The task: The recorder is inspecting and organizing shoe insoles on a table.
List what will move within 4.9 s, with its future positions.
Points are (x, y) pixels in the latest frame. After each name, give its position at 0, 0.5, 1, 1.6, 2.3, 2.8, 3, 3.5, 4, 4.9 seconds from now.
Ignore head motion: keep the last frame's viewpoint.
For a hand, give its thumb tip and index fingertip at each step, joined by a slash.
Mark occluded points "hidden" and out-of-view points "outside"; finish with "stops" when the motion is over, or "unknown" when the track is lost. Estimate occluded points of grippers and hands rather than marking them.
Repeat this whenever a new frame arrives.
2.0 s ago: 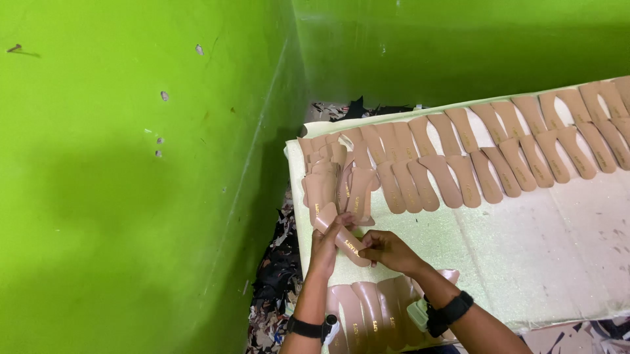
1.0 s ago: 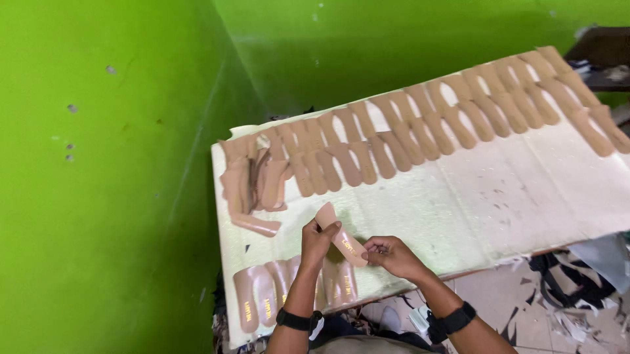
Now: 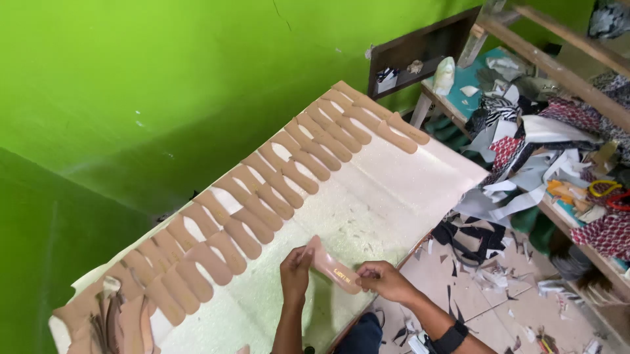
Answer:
tan insole with gold lettering: (333, 266) (337, 220) (357, 187) (388, 143) stops
left hand: (310, 254)/(313, 251) (314, 208)/(309, 203) (333, 186)/(333, 186) (373, 147)/(364, 145) (377, 148)/(372, 147) stops
right hand: (357, 284)/(356, 284) (363, 228)/(361, 228) (373, 191)/(373, 194) (410, 149)/(406, 146) (413, 151)/(407, 149) (412, 154)/(405, 152) stops

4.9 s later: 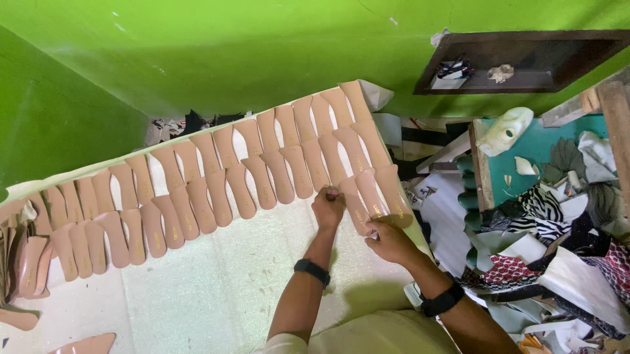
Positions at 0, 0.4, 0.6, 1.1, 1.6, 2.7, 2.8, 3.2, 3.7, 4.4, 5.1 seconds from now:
tan insole with gold lettering: (100, 345) (100, 345) (100, 345) (100, 345) (100, 345) (100, 345) (100, 345) (100, 345) (100, 345) outside outside
left hand: (341, 194)/(336, 194) (341, 194)/(336, 194) (341, 194)/(336, 194) (342, 195)/(336, 194) (314, 209)/(315, 207) outside outside outside outside outside outside
right hand: (367, 240)/(368, 225) (368, 242)/(368, 226) (367, 242)/(367, 227) (369, 243)/(369, 228) (371, 245)/(370, 229) (133, 351)/(132, 340) (122, 352)/(120, 339) (72, 334)/(78, 320) (85, 340)/(93, 323) outside outside

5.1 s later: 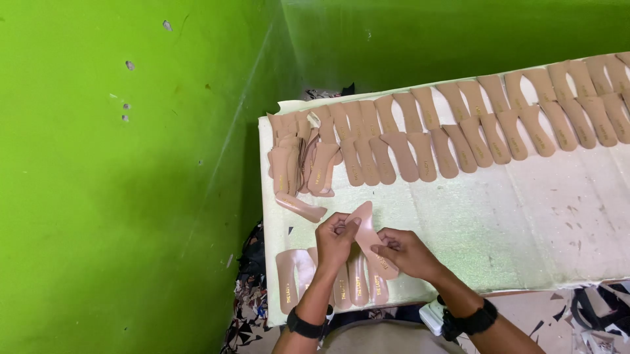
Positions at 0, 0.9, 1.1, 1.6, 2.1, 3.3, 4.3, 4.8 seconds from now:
tan insole with gold lettering: (372, 241) (608, 265) outside outside outside outside outside outside
left hand: (358, 220)/(357, 224) (611, 246)/(603, 247) outside outside outside outside outside/(629, 146) (541, 273)/(533, 270)
right hand: (373, 249)/(378, 252) outside outside outside outside outside outside outside/(629, 193)

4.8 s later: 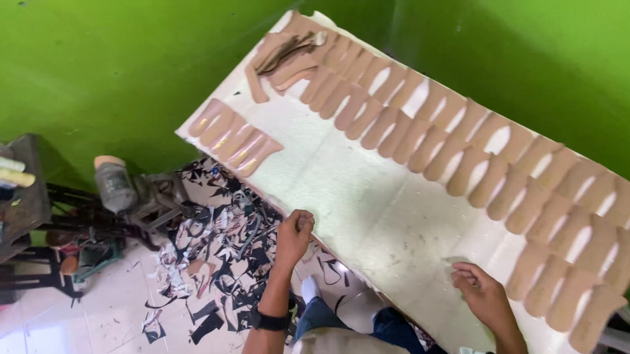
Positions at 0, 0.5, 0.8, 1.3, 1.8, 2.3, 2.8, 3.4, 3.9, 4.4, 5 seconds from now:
tan insole with gold lettering: (256, 155) (256, 155) (256, 155) (256, 155) (255, 155) (253, 146) (223, 119) (215, 113) (271, 184) (344, 253) (453, 263)
left hand: (310, 221)/(311, 218) (220, 228)/(222, 225) (206, 190)/(208, 189) (239, 145)/(239, 143) (252, 152)/(255, 151) (242, 149)/(249, 149) (224, 110)/(229, 104) (223, 89)/(231, 99) (285, 159)/(290, 170) (374, 230)/(376, 245) (460, 252)/(464, 259)
right hand: (459, 280)/(457, 270) (355, 220)/(358, 211) (303, 182)/(304, 174) (269, 137)/(277, 137) (264, 151)/(274, 156) (258, 152)/(265, 152) (231, 122)/(234, 122) (216, 132)/(216, 137) (268, 224)/(264, 227) (340, 282)/(338, 281) (442, 298)/(437, 300)

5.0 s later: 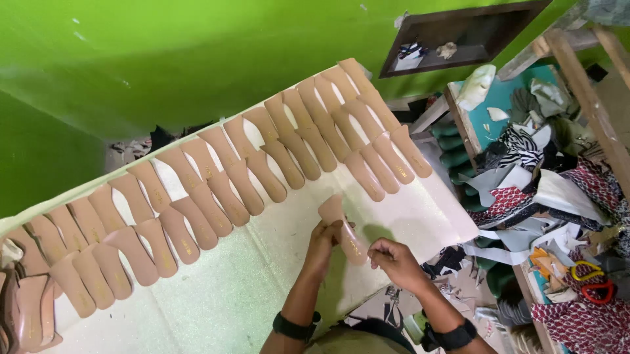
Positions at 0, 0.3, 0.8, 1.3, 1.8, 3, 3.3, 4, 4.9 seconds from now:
tan insole with gold lettering: (345, 231) (345, 214) (345, 196) (349, 186) (351, 186) (353, 185) (354, 185) (348, 176) (348, 176)
left hand: (337, 223)/(344, 219) (338, 209)/(342, 215) (340, 189)/(324, 178) (347, 177)/(344, 171) (350, 176)/(347, 170) (361, 178)/(349, 161) (354, 179)/(345, 164) (342, 205)/(333, 200) outside
right hand: (371, 254)/(371, 259) (373, 231)/(374, 234) (372, 209)/(374, 213) (377, 208)/(372, 204) (378, 207)/(373, 202) (381, 203)/(382, 203) (382, 203)/(382, 203) (381, 209)/(382, 207) (335, 233)/(334, 225)

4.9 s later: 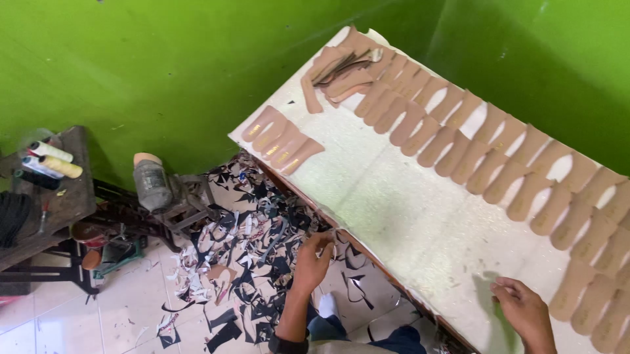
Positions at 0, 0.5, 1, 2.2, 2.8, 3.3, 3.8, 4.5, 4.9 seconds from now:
tan insole with gold lettering: (300, 155) (300, 155) (300, 155) (300, 155) (288, 132) (284, 132) (343, 202) (447, 267) (492, 278)
left hand: (330, 246)/(331, 238) (249, 205)/(251, 201) (265, 137)/(267, 136) (291, 142)/(289, 144) (282, 117)/(282, 120) (284, 112)/(286, 121) (349, 176)/(345, 188) (465, 245)/(456, 254) (514, 256)/(501, 265)
right hand: (497, 288)/(499, 286) (367, 199)/(364, 194) (326, 141)/(330, 139) (305, 154)/(313, 156) (278, 139)/(286, 139) (279, 148)/(280, 148) (335, 232)/(333, 237) (443, 294)/(437, 289) (485, 305)/(484, 303)

